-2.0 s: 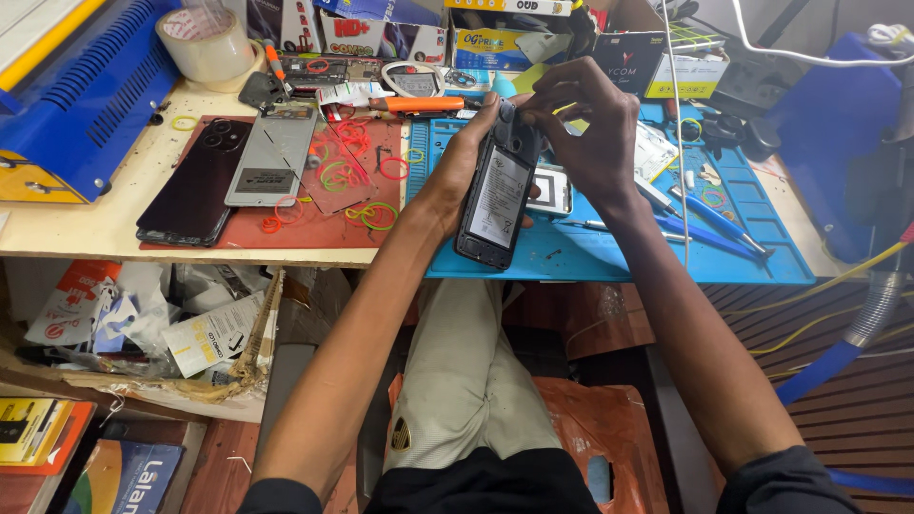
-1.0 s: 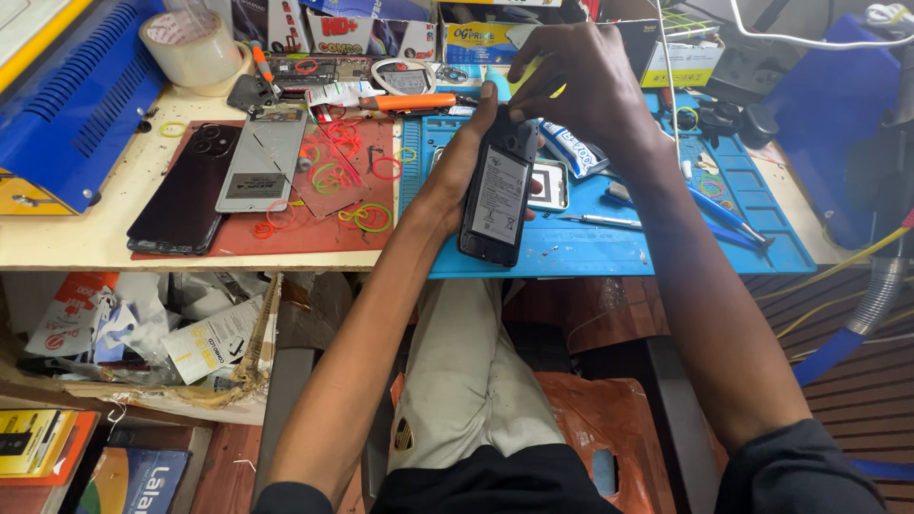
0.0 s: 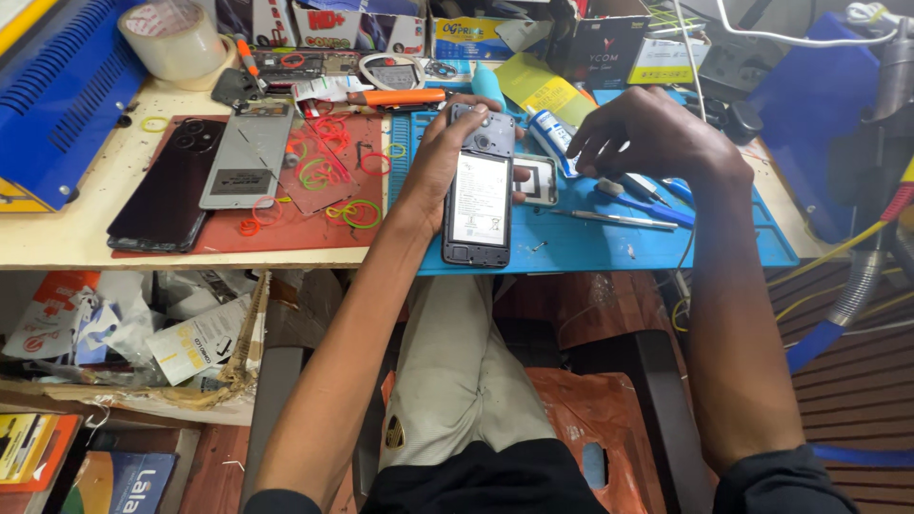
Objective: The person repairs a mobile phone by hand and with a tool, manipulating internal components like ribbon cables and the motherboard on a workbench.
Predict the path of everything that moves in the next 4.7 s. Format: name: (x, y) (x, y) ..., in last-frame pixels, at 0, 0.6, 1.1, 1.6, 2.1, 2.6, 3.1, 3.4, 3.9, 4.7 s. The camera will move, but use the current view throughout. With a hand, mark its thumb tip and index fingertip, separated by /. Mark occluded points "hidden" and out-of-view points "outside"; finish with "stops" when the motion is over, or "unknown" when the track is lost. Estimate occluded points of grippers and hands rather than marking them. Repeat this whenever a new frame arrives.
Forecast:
slim dark grey handheld device: hidden (584, 140) (570, 45) (517, 39) (582, 44) stops
left hand: (483, 111)/(496, 109) (479, 119)/(492, 100) (480, 126)/(479, 107) (482, 126)/(481, 105) (484, 130)/(483, 108) stops
right hand: (594, 167)/(575, 150) (625, 162)/(614, 156) (587, 112)/(598, 73) (533, 103)/(524, 76) (555, 66)/(557, 40) (544, 69)/(559, 42) (535, 72)/(555, 41) (529, 76)/(556, 40) (529, 77)/(554, 42) (523, 78)/(548, 44)

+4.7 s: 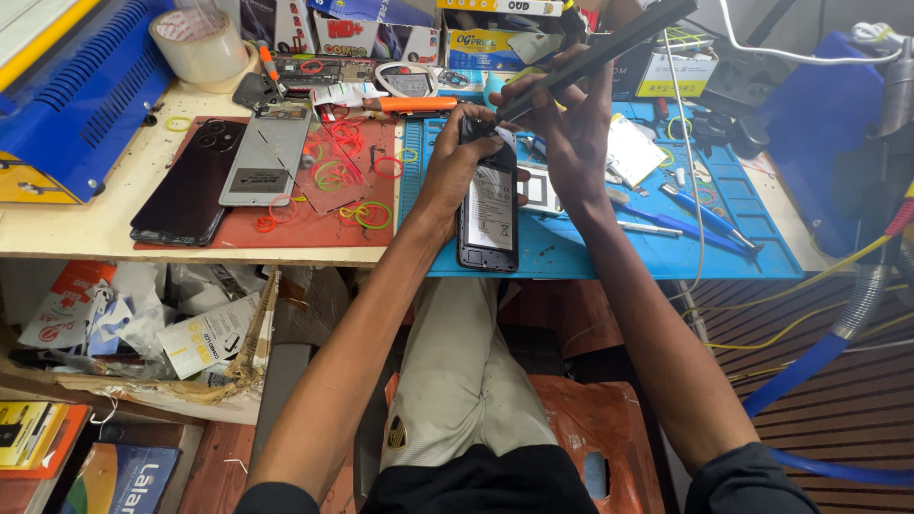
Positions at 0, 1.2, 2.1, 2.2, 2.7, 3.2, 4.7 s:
opened black smartphone with exposed battery: (488, 196) (487, 195) (234, 188) (236, 190) (230, 181) (266, 164) (475, 171)
slim dark grey handheld device: (596, 60) (591, 52) (369, 142) (366, 146) (363, 187) (377, 188) (513, 115)
left hand: (498, 140)/(495, 120) (495, 142)/(491, 123) (252, 96)/(265, 115) (248, 99)/(258, 115) (176, 48)/(265, 111) (218, 70)/(289, 79) (450, 83)/(497, 90)
right hand: (535, 88)/(560, 55) (530, 84)/(557, 46) (394, 178)/(393, 157) (393, 185)/(392, 166) (398, 209)/(398, 185) (409, 201)/(405, 178) (512, 137)/(521, 118)

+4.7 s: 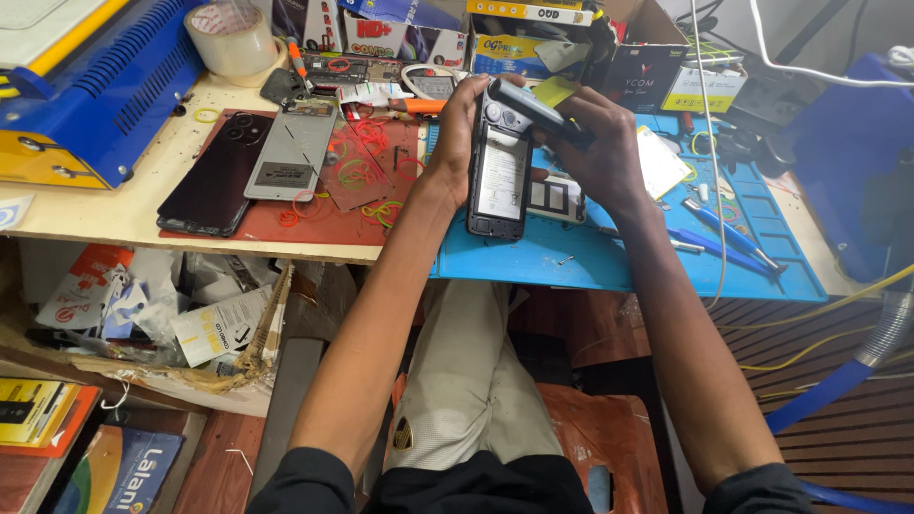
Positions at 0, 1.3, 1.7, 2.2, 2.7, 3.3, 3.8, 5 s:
slim dark grey handheld device: (541, 113) (622, 55) (649, 60) (642, 62) (642, 61) (636, 67) stops
left hand: (480, 78)/(526, 87) (474, 67)/(533, 99) (478, 73)/(533, 110) (482, 72)/(534, 111) (481, 72)/(535, 110) (481, 72)/(542, 108) (480, 73)/(539, 108) (482, 75)/(533, 115)
right hand: (539, 134)/(549, 116) (598, 88)/(600, 60) (593, 89)/(616, 57) (586, 91)/(606, 61) (578, 98)/(605, 64) (574, 100)/(598, 58) (571, 101)/(594, 68) (593, 90)/(609, 59)

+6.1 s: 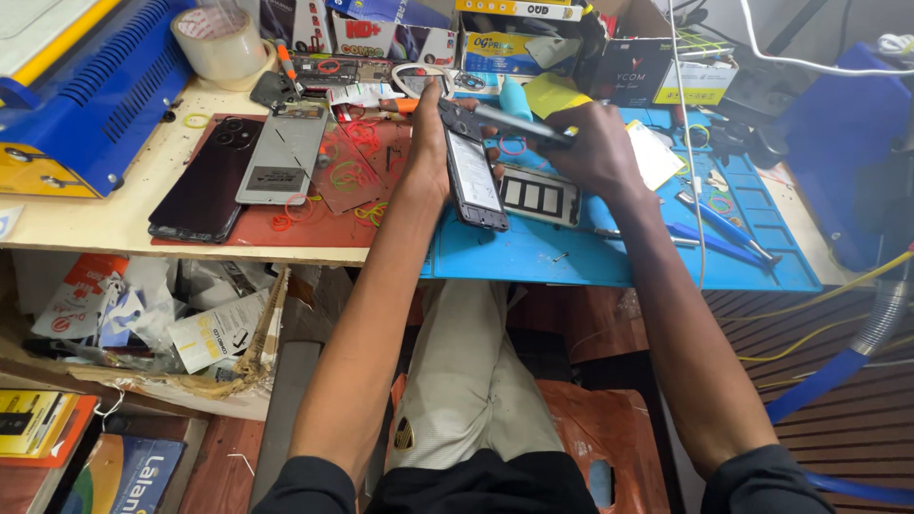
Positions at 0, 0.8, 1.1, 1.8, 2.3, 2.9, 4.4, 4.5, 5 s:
opened black smartphone with exposed battery: (471, 166) (473, 167) (473, 168) (492, 143) (478, 107) (493, 90) (490, 109) (488, 110) (447, 110)
slim dark grey handheld device: (524, 126) (505, 120) (507, 117) (545, 86) (518, 123) (534, 114) (560, 90) (574, 80) (539, 122)
left hand: (427, 77)/(475, 103) (437, 85)/(493, 108) (439, 94)/(485, 109) (456, 85)/(498, 92) (495, 119)/(501, 97) (500, 152)/(492, 70) (504, 153)/(493, 91) (502, 154)/(492, 89) (447, 99)/(467, 94)
right hand: (533, 145)/(546, 128) (522, 158)/(537, 141) (525, 153)/(542, 138) (541, 125)/(543, 126) (516, 165)/(524, 155) (525, 154)/(529, 146) (552, 131)/(539, 107) (570, 115)/(552, 87) (534, 157)/(528, 141)

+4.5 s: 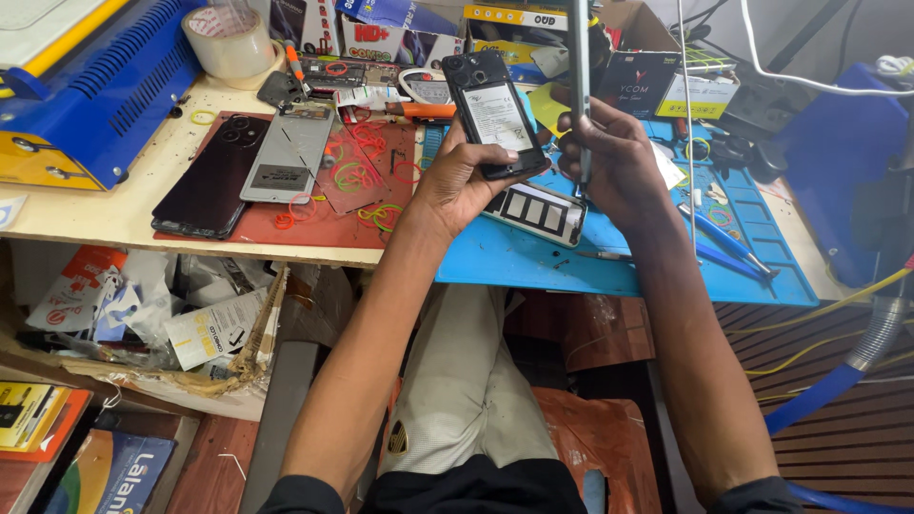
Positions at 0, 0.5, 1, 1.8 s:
opened black smartphone with exposed battery: (494, 116) (452, 114) (454, 123) (455, 128)
slim dark grey handheld device: (581, 89) (545, 129) (503, 200) (500, 201)
left hand: (507, 160)/(498, 95) (453, 104)/(472, 99) (426, 102)/(471, 109) (424, 103)/(471, 109)
right hand: (576, 124)/(558, 94) (539, 164)/(534, 147) (515, 222)/(517, 202) (516, 224)/(509, 207)

